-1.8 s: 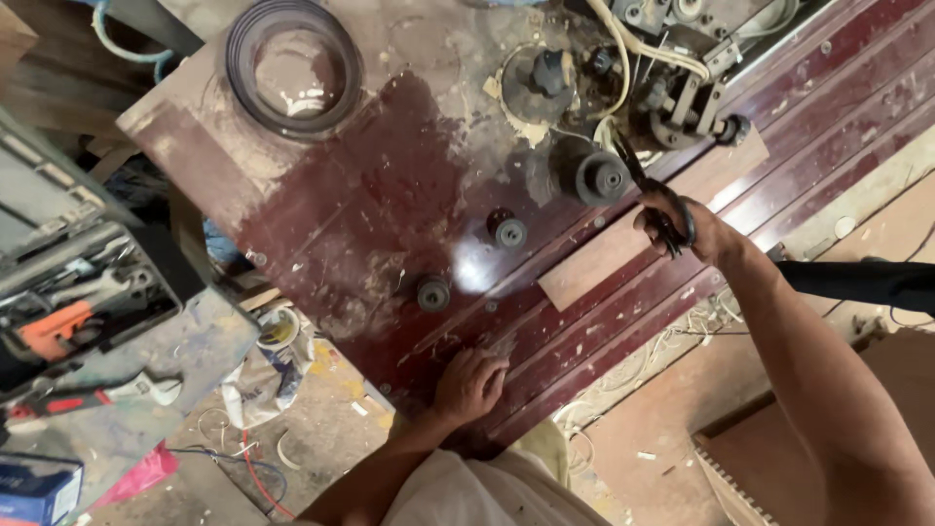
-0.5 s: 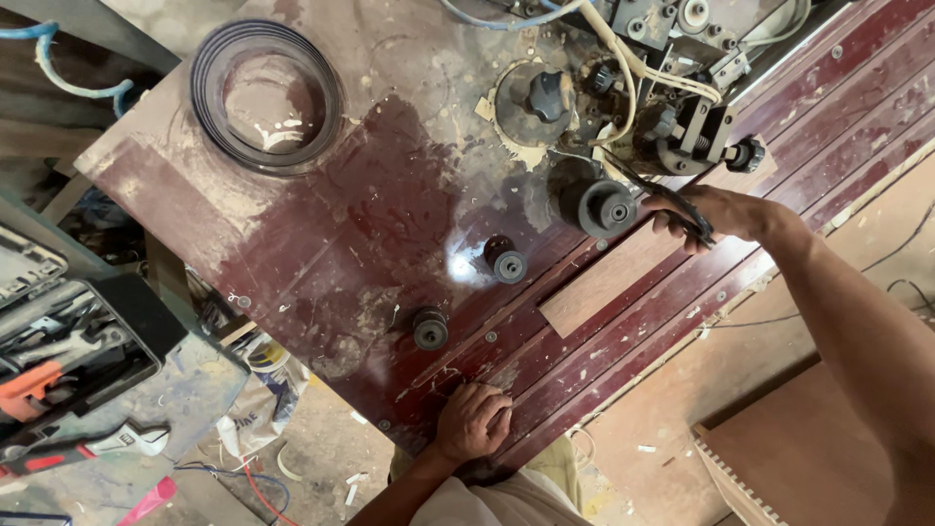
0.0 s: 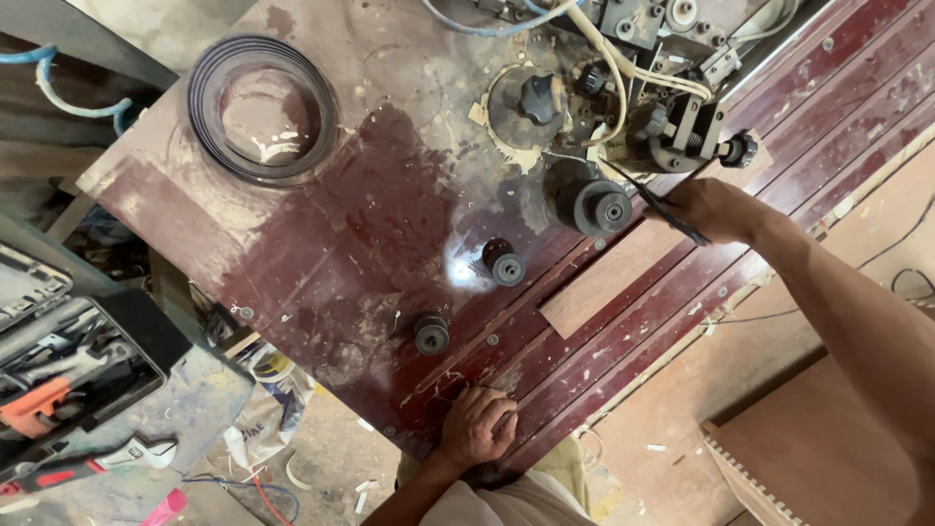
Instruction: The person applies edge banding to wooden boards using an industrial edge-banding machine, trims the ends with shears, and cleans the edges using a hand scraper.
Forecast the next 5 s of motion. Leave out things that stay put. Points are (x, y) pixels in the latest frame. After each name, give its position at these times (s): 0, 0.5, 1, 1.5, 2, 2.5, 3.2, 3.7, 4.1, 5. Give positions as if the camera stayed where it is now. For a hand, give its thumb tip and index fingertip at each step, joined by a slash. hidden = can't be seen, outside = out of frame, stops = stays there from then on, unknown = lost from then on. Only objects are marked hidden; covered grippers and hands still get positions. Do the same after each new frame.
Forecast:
black shears: (654, 202) (655, 198) (670, 223) (720, 325) outside hidden hidden (612, 489) outside outside
left hand: (514, 416)/(510, 405) (515, 419)/(512, 407) (515, 418)/(511, 406) (516, 422)/(513, 411) (558, 130)/(562, 96) (579, 58)/(588, 45) (574, 77)/(582, 47) (470, 450)/(474, 433) outside outside
right hand: (662, 220)/(645, 216) (652, 199)/(638, 207) (653, 225)/(683, 249) (731, 341)/(723, 345) (711, 503)/(695, 513) outside outside (615, 487)/(594, 503) outside outside

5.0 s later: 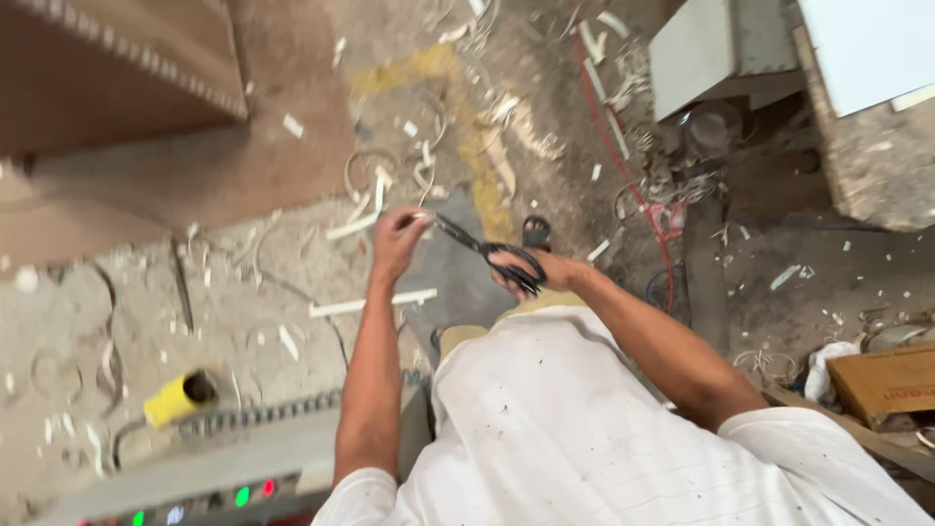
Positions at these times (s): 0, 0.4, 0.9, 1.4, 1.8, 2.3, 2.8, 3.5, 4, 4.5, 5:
black shears: (489, 253) (783, 242) hidden hidden hidden hidden hidden hidden hidden hidden hidden
narrow wooden board: (134, 116) (134, 116) (134, 116) (134, 116) (134, 116) (134, 116) (134, 116) (134, 116) (123, 80) outside outside
left hand: (424, 222)/(423, 218) (365, 287)/(335, 269) (441, 209)/(424, 193) (414, 254)/(414, 264) (408, 220)/(419, 238) (286, 140)/(296, 136) (224, 199)/(228, 200) (226, 205)/(246, 193) (185, 133)/(184, 180) (129, 50)/(139, 109) (84, 28)/(85, 85)
right hand: (494, 251)/(502, 277) (798, 225)/(798, 234) (893, 489)/(903, 498) (667, 179)/(663, 181) (592, 7)/(598, 22) outside outside outside outside outside outside

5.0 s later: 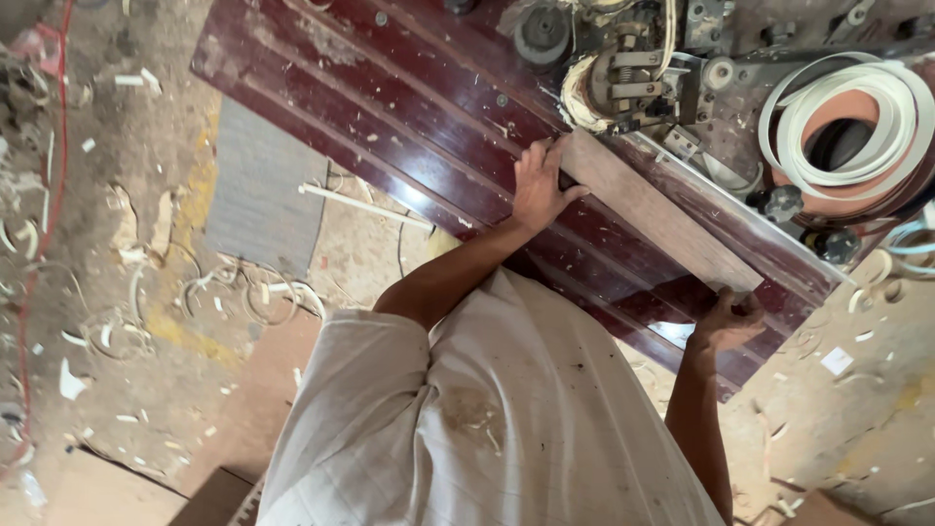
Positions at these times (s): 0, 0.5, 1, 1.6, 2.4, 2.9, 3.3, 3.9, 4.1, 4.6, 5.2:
narrow wooden board: (657, 215) (670, 197) (645, 174) (596, 142) (548, 114) (514, 92) (493, 74) (454, 46) (441, 38) (406, 16) (375, 60)
left hand: (588, 193)/(565, 132) (602, 182)/(578, 120) (571, 155)/(546, 101) (526, 119)/(519, 88) (472, 80)/(468, 52) (438, 55)/(433, 26) (405, 34)/(399, 4) (363, 2)/outside outside outside (338, 57)/(347, 5)
right hand: (732, 282)/(745, 291) (751, 273)/(755, 280) (715, 249)/(724, 255) (671, 222)/(698, 219) (623, 194)/(655, 185) (593, 171)/(627, 162) (567, 151)/(600, 141) (530, 121)/(564, 112) (515, 113)/(550, 105) (479, 92)/(512, 83) (438, 122)/(455, 105)

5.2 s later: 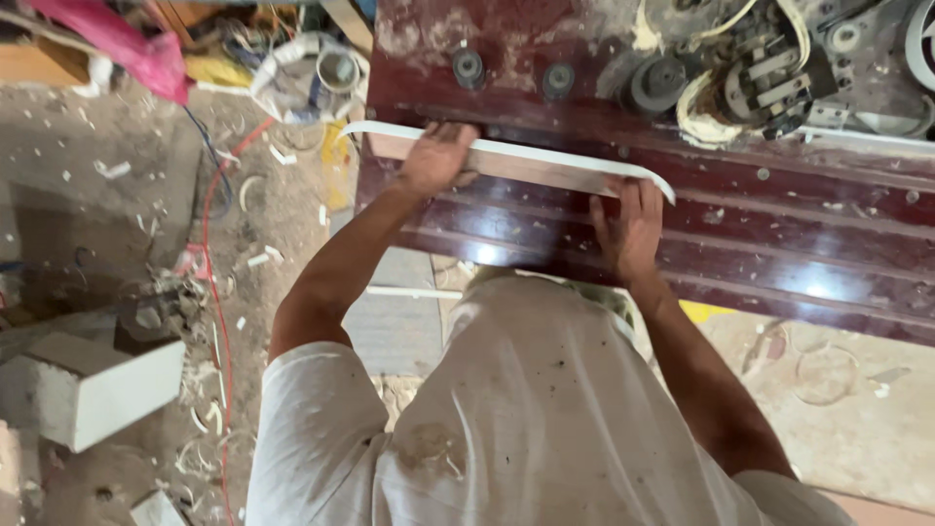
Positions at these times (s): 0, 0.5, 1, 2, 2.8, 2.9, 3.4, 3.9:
narrow wooden board: (504, 165) (577, 224) (586, 213) (558, 220) (564, 218) (566, 222) (565, 219) (586, 224)
left hand: (472, 176)/(471, 133) (543, 221)/(550, 213) (547, 214)/(552, 204) (565, 227)/(568, 216) (557, 210)/(532, 172) (539, 206)/(509, 172) (499, 192)/(483, 156) (545, 205)/(541, 172)
right hand: (599, 194)/(614, 174) (587, 204)/(602, 194) (632, 208)/(643, 180) (671, 235)/(659, 200) (625, 225)/(634, 191) (620, 224)/(630, 190) (612, 222)/(621, 187) (640, 246)/(640, 224)

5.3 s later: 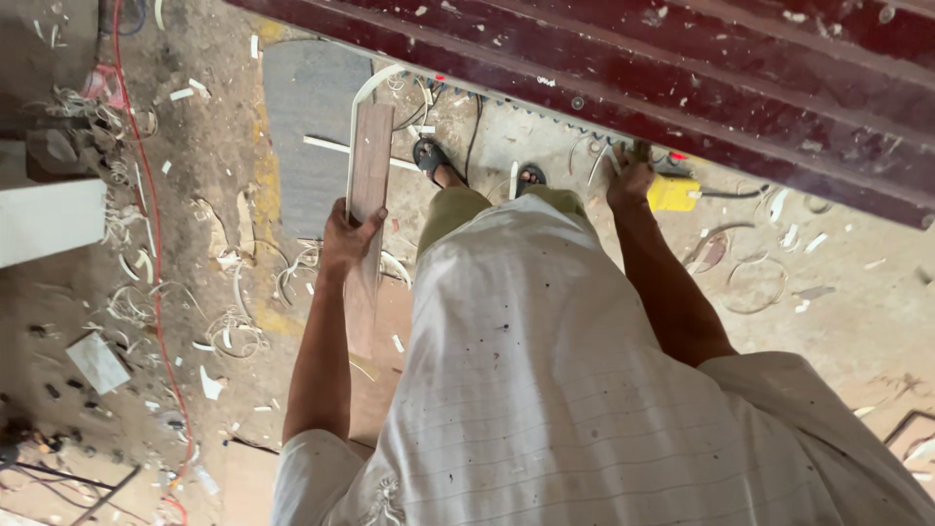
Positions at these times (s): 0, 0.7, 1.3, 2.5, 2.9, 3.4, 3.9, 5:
narrow wooden board: (365, 226) (371, 211) (362, 84) outside outside outside outside outside
left hand: (385, 214)/(363, 207) (393, 200)/(371, 190) (378, 109)/(371, 49) outside outside outside outside outside
right hand: (646, 138)/(642, 129) (635, 141)/(641, 127) (599, 130)/(585, 133) outside outside outside outside outside

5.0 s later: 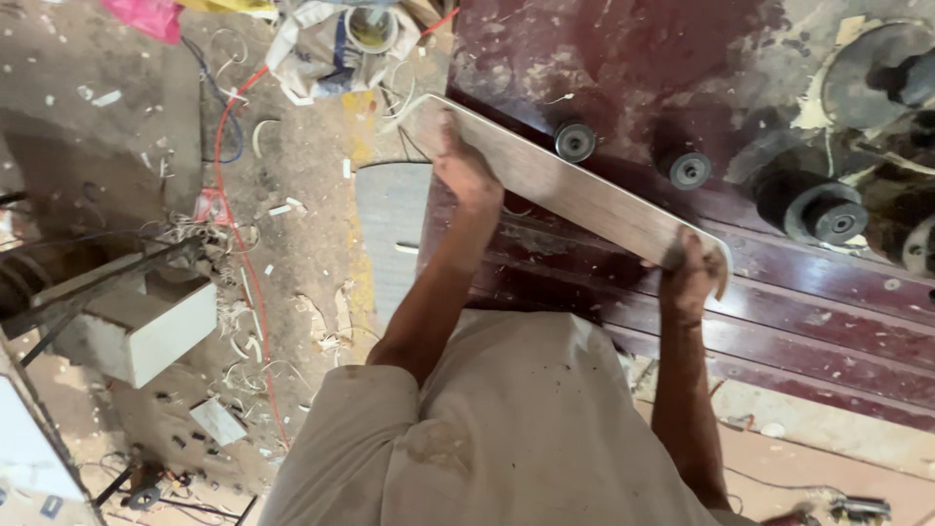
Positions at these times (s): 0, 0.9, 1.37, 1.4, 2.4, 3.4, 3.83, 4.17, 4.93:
narrow wooden board: (567, 190) (698, 247) (603, 207) (591, 198) (327, 476) outside outside outside outside
left hand: (442, 115)/(464, 111) (559, 168)/(570, 170) (465, 143)/(473, 137) (449, 143)/(455, 131) (249, 523)/(253, 478) outside outside outside outside
right hand: (675, 246)/(688, 238) (796, 285)/(829, 283) (735, 247)/(735, 253) (720, 235)/(719, 240) (484, 518)/(472, 467) outside outside outside outside

